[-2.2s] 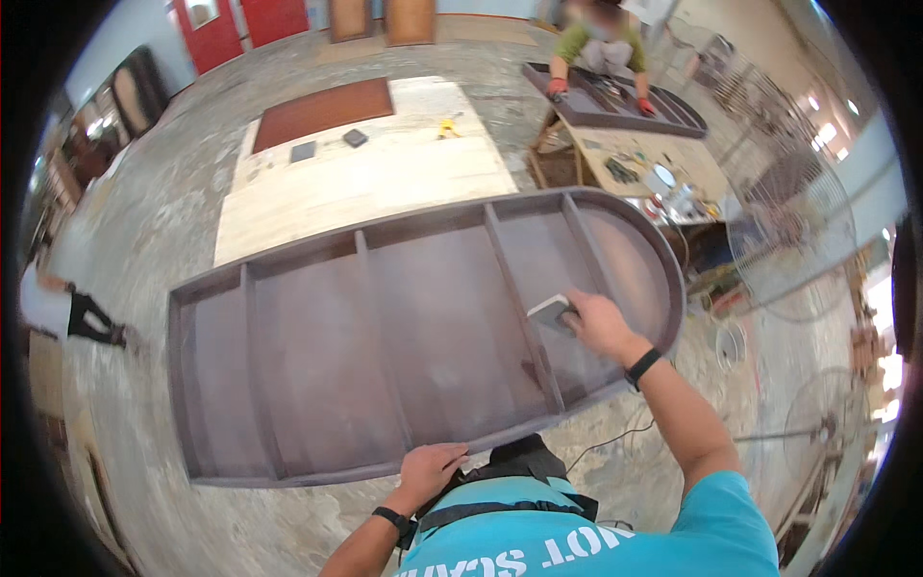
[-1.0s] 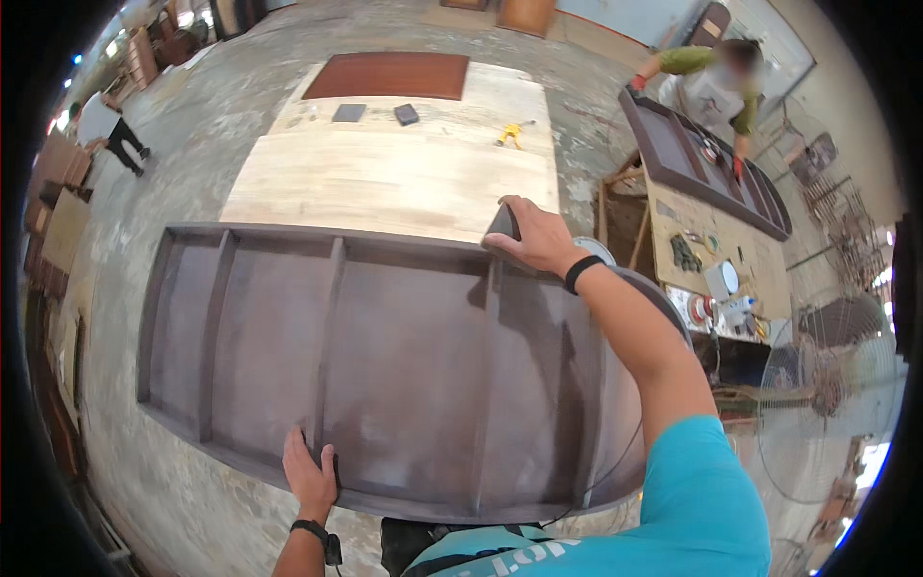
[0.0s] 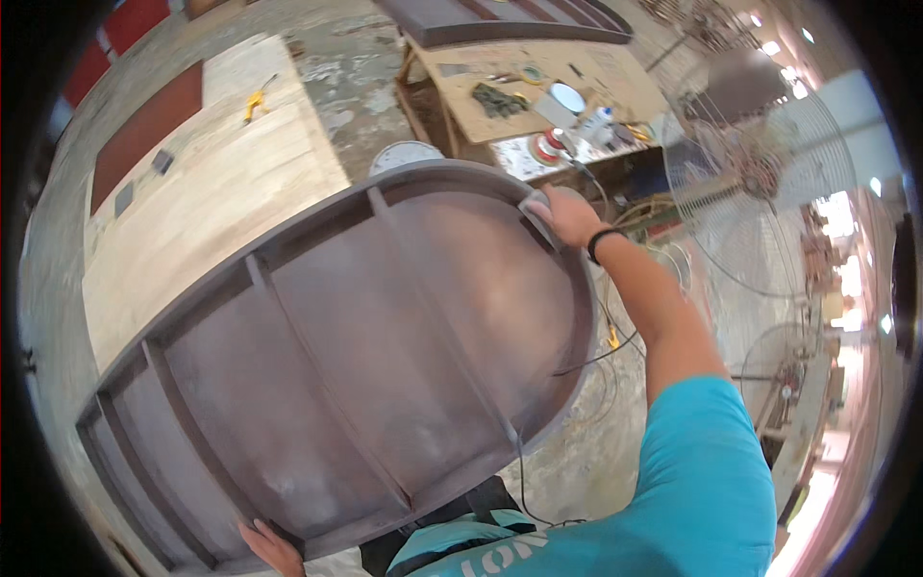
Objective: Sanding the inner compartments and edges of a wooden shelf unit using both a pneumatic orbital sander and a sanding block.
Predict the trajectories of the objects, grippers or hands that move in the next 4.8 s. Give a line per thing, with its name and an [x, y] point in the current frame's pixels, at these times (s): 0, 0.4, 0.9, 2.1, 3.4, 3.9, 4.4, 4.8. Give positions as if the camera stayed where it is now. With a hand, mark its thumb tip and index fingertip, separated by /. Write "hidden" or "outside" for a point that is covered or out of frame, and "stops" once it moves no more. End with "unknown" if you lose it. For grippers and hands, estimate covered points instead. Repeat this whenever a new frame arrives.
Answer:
arched dark wooden shelf unit: [317, 368] [332, 368] [278, 418] [377, 362] [356, 367] [343, 368] [296, 420] [254, 422]
gray sanding block: [539, 221] [562, 394] [438, 512] [550, 208] [586, 339] [555, 148] hidden hidden
left hand: [260, 514]/[240, 511] [262, 505]/[243, 494] [275, 516]/[248, 491] [390, 474]/[360, 463] [383, 469]/[359, 464] [374, 465]/[355, 463] [413, 481]/[387, 468] [354, 554]/[325, 552]
right hand: [532, 199]/[548, 194] [566, 370]/[579, 361] [435, 509]/[457, 474] [569, 227]/[562, 221] [596, 329]/[587, 331] [559, 133]/[550, 138] [514, 301]/[514, 278] [362, 421]/[373, 376]

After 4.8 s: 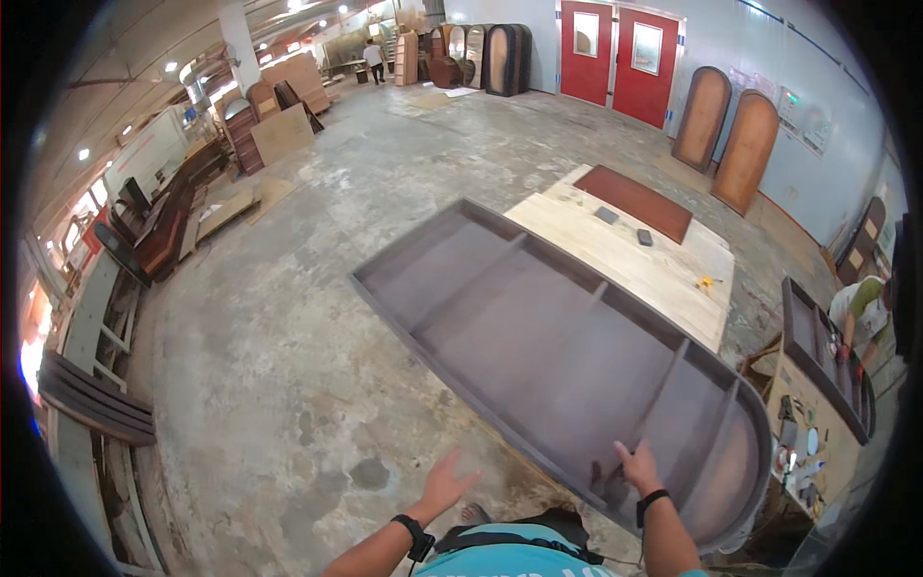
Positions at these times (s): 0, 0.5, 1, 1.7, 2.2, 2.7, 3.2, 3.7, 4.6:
arched dark wooden shelf unit: [570, 368] [525, 338] [477, 289] [400, 217] [423, 192] [442, 143] [474, 123] [523, 107] [592, 104]
left hand: [479, 466]/[462, 441] [427, 360]/[422, 368] [402, 322]/[403, 333] [336, 256]/[337, 263] [344, 215]/[347, 219] [371, 169]/[373, 172] [413, 140]/[414, 143] [460, 123]/[464, 121] [551, 96]/[551, 99]
right hand: [617, 439]/[640, 434] [639, 419]/[653, 423] [602, 373]/[622, 386] [465, 275]/[491, 276] [454, 203]/[465, 203] [470, 145]/[478, 145] [491, 122]/[497, 123] [539, 107]/[544, 108] [602, 111]/[603, 115]

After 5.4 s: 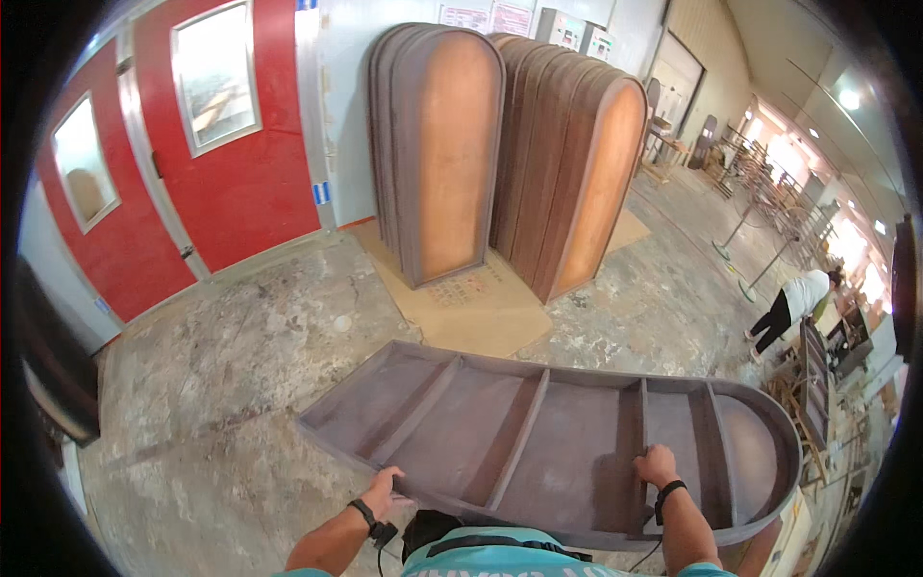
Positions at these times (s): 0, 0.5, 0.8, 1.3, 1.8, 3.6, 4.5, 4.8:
arched dark wooden shelf unit: [570, 447] [557, 295] [550, 241] [523, 198] [515, 161] [466, 116] hidden hidden
left hand: [405, 464]/[400, 466] [450, 327]/[450, 339] [459, 298]/[460, 311] [463, 266]/[472, 280] [440, 234]/[450, 243] [382, 238]/[388, 232] [501, 341]/[495, 346] [539, 446]/[534, 448]
right hand: [639, 454]/[648, 454] [638, 338]/[647, 343] [612, 264]/[622, 266] [553, 202]/[558, 205] [445, 95]/[451, 87] [442, 236]/[452, 241] [370, 420]/[379, 426] [416, 454]/[428, 464]

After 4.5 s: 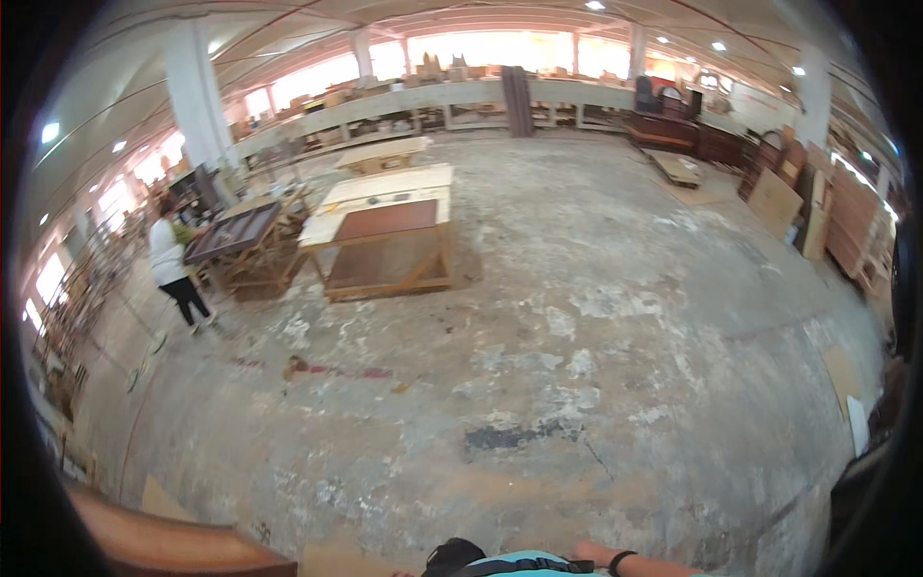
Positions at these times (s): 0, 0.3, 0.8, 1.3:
left hand: [398, 563]/[404, 564] [440, 461]/[442, 464] [423, 366]/[425, 368] [491, 236]/[493, 238]
right hand: [569, 556]/[561, 549] [551, 511]/[544, 500] [543, 406]/[544, 405] [570, 316]/[568, 317]

